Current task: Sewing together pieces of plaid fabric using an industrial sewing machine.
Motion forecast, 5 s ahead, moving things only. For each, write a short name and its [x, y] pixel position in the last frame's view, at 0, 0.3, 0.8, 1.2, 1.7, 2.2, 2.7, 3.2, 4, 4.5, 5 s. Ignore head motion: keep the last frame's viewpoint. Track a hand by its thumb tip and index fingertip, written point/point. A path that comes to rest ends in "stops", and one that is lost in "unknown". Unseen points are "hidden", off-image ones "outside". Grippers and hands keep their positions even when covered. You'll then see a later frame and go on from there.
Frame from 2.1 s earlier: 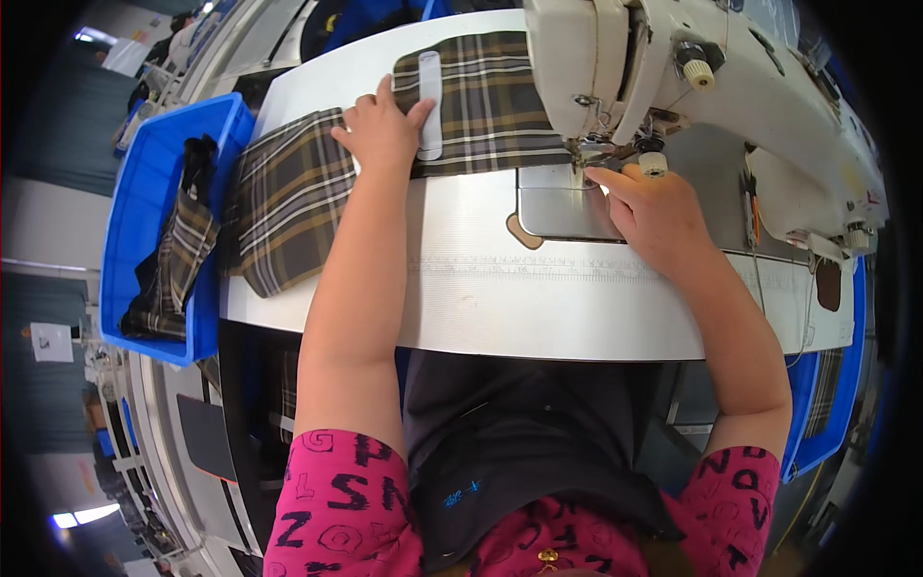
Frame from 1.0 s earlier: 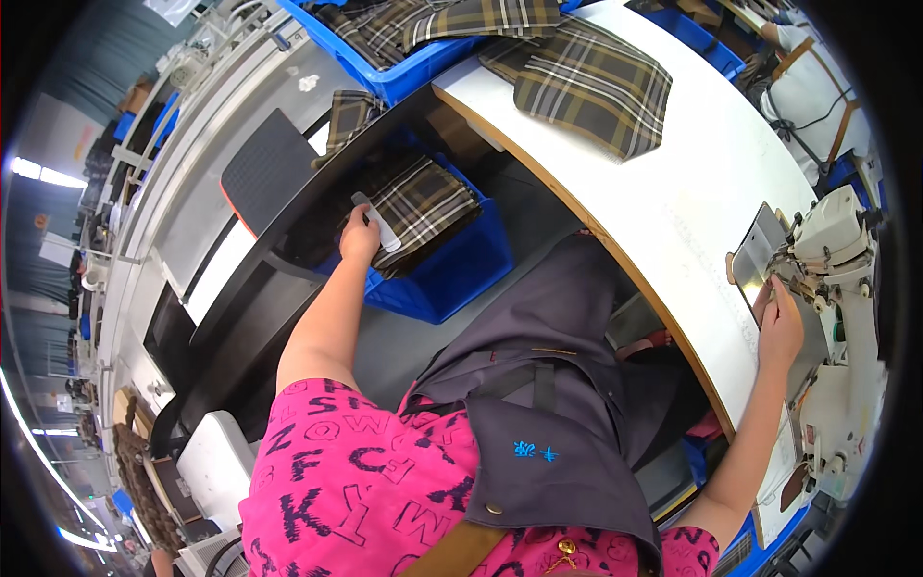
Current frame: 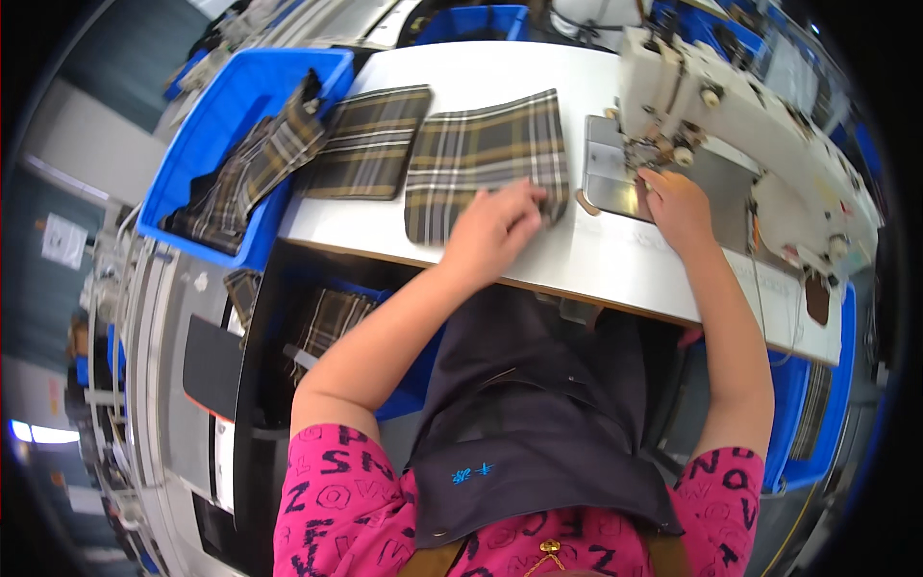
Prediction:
plain plaid fabric panel: [483, 162] [512, 205] [508, 203] [508, 203] [508, 203] [508, 203] [508, 203] [508, 203] [508, 203] [508, 203] hidden
plaid panel with brand label and white strip: hidden hidden hidden hidden [297, 139] [379, 231] [367, 231] [384, 238] [520, 68] [524, 187] [532, 199]
plaid panel with brand label and white strip: [281, 149] [281, 149] [281, 149] [281, 136] [231, 100] [352, 100] [255, 162] [264, 167] stops
left hand: [531, 226]/[529, 220] [562, 304]/[577, 257] [317, 146]/[289, 121] [307, 148]/[288, 128] [187, 74]/[190, 72] [296, 39]/[292, 38] [181, 154]/[183, 160] [404, 195]/[416, 149] [428, 19]/[440, 9] [436, 177]/[453, 171] [448, 113]/[466, 112]
right hand: [654, 190]/[646, 176] [609, 209]/[602, 185] [583, 240]/[587, 207] [586, 240]/[588, 207] [586, 239]/[588, 208] [451, 242]/[439, 190] [420, 241]/[422, 199] [430, 215]/[422, 178] [554, 151]/[553, 125] [601, 220]/[584, 196] [571, 273]/[561, 247]

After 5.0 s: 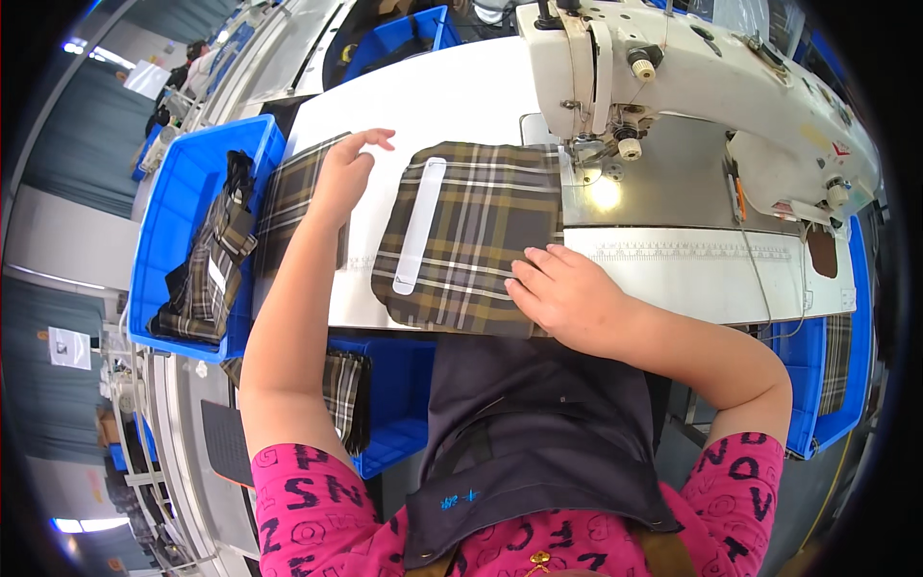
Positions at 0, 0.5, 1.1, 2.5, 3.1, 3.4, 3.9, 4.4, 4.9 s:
plaid panel with brand label and white strip: [473, 238] [488, 246] [493, 255] [499, 261] [504, 258] [505, 254] [503, 248] [503, 235] [500, 213]
left hand: [375, 159]/[393, 152] [551, 184]/[537, 156] [546, 175]/[533, 168] [555, 204]/[567, 185] [560, 202]/[568, 179] [560, 199]/[570, 175] [561, 253]/[575, 221] [557, 256]/[579, 218] [563, 233]/[571, 198]
right hand: [537, 304]/[518, 279] [551, 301]/[539, 278] [561, 308]/[552, 283] [582, 317]/[581, 293] [587, 314]/[583, 288] [586, 315]/[583, 287] [590, 314]/[588, 285] [590, 299]/[582, 270] [586, 266]/[577, 244]

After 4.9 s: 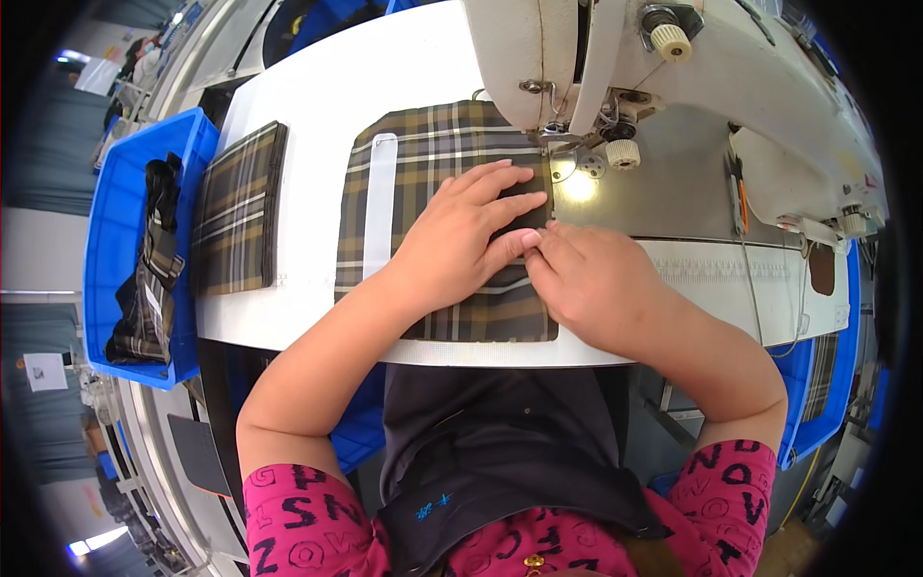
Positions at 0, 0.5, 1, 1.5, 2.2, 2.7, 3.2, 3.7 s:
plaid panel with brand label and white strip: [447, 221] [455, 229] [465, 233] [464, 233] [454, 203] [451, 154] [451, 119] [447, 95]
left hand: [528, 242]/[540, 196] [494, 310]/[501, 304] [503, 332]/[541, 322] [506, 338]/[542, 321] [521, 306]/[548, 250] [517, 253]/[541, 199] [516, 201]/[516, 157] [516, 158]/[519, 124]
right hand: [555, 281]/[544, 254] [544, 336]/[558, 318] [541, 366]/[537, 336] [583, 353]/[569, 327] [595, 333]/[567, 308] [596, 282]/[561, 255] [591, 229]/[557, 207] [592, 207]/[563, 173]

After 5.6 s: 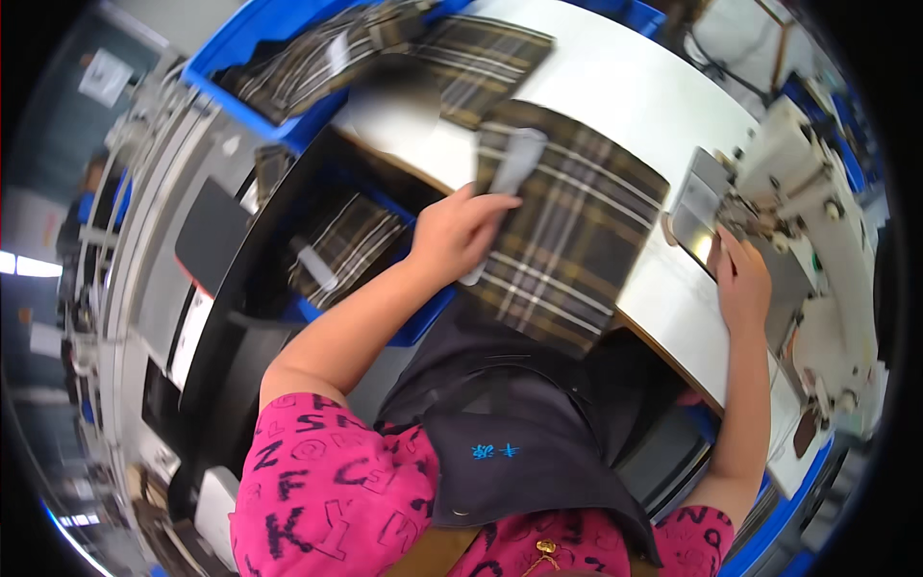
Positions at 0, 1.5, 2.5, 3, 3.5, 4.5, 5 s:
plaid panel with brand label and white strip: [562, 224] hidden [354, 254] stops
plaid panel with brand label and white strip: [339, 61] [339, 61] [339, 61] [339, 61] [354, 45] [727, 118] [619, 195]
plain plaid fabric panel: [479, 65] [468, 59] [595, 176] [604, 214] stops
left hand: [491, 213]/[508, 196] [469, 91]/[459, 101] [619, 257]/[619, 243] [473, 97]/[465, 45] [334, 67]/[331, 69] outside [628, 79]/[626, 102]
right hand: [722, 251]/[714, 229] [721, 250]/[716, 231] [689, 265]/[692, 240] [656, 283]/[677, 260] [661, 284]/[681, 261] [691, 253]/[691, 272] [602, 286]/[609, 252]

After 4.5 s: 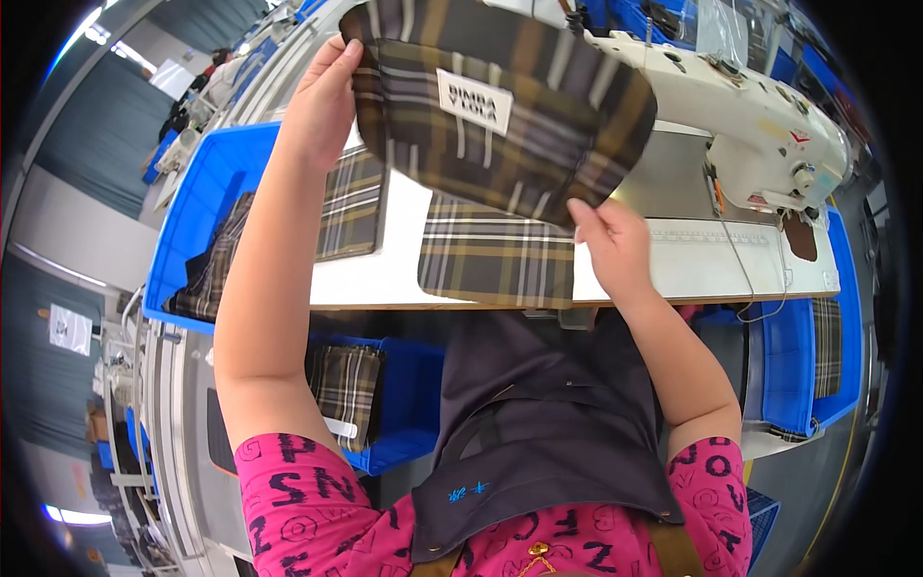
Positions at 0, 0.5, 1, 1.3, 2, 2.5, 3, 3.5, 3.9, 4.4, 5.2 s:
plaid panel with brand label and white strip: [498, 113] [497, 219] [503, 226] [507, 220] [510, 233] [509, 235] [509, 235] [510, 237] [517, 238] [518, 237] [523, 227]
left hand: [352, 43]/[367, 35] [453, 124]/[466, 142] [551, 160]/[542, 147] [547, 157]/[544, 156] [547, 174]/[537, 176] [546, 180]/[539, 177] [548, 179]/[540, 177] [552, 198]/[562, 187] [564, 208]/[573, 185] [565, 203]/[574, 181] [558, 232]/[564, 209]
right hand: [567, 218]/[579, 230] [531, 292]/[516, 266] [568, 266]/[551, 243] [557, 278]/[545, 252] [559, 312]/[542, 283] [557, 310]/[541, 283] [558, 311]/[542, 283] [570, 309]/[554, 284] [582, 308]/[581, 289] [584, 305]/[582, 283] [582, 301]/[587, 283]

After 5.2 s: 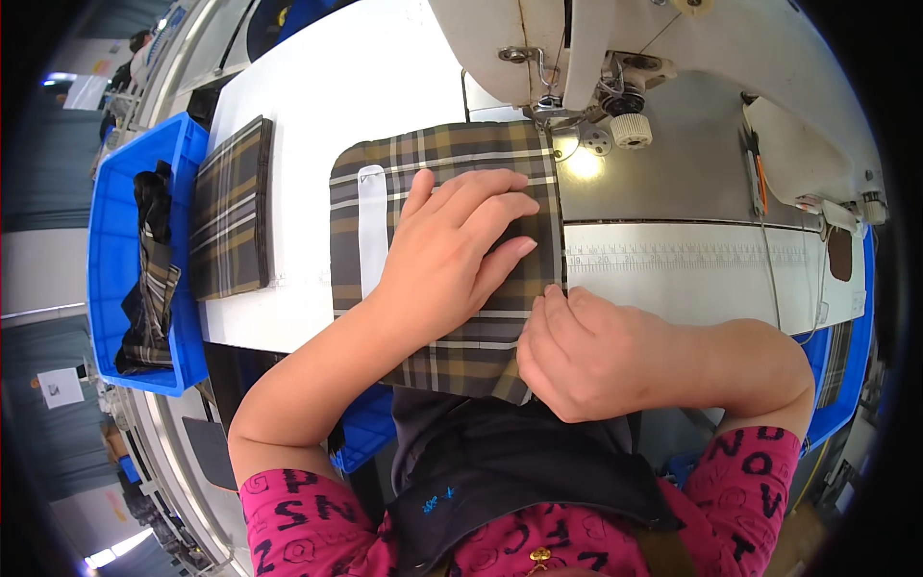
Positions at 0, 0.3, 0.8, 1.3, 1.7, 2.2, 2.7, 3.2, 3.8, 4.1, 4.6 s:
plaid panel with brand label and white strip: [450, 260] [455, 259] [449, 259] [449, 258] [456, 258] [455, 258] [454, 265] [445, 235] [445, 177] [440, 147] [447, 134]
left hand: [516, 242]/[526, 208] [531, 273]/[543, 239] [524, 318]/[527, 272] [493, 363]/[541, 314] [518, 369]/[554, 318] [515, 367]/[552, 323] [531, 318]/[558, 264] [520, 286]/[546, 232] [518, 214]/[537, 164] [519, 178]/[524, 134] [531, 225]/[535, 164]
right hand: [549, 354]/[559, 330] [557, 352]/[565, 330] [556, 344]/[560, 327] [565, 370]/[571, 338] [566, 369]/[571, 343] [570, 366]/[572, 339] [585, 377]/[583, 349] [579, 352]/[578, 319] [578, 291]/[576, 251] [573, 258]/[572, 217] [568, 256]/[574, 218]

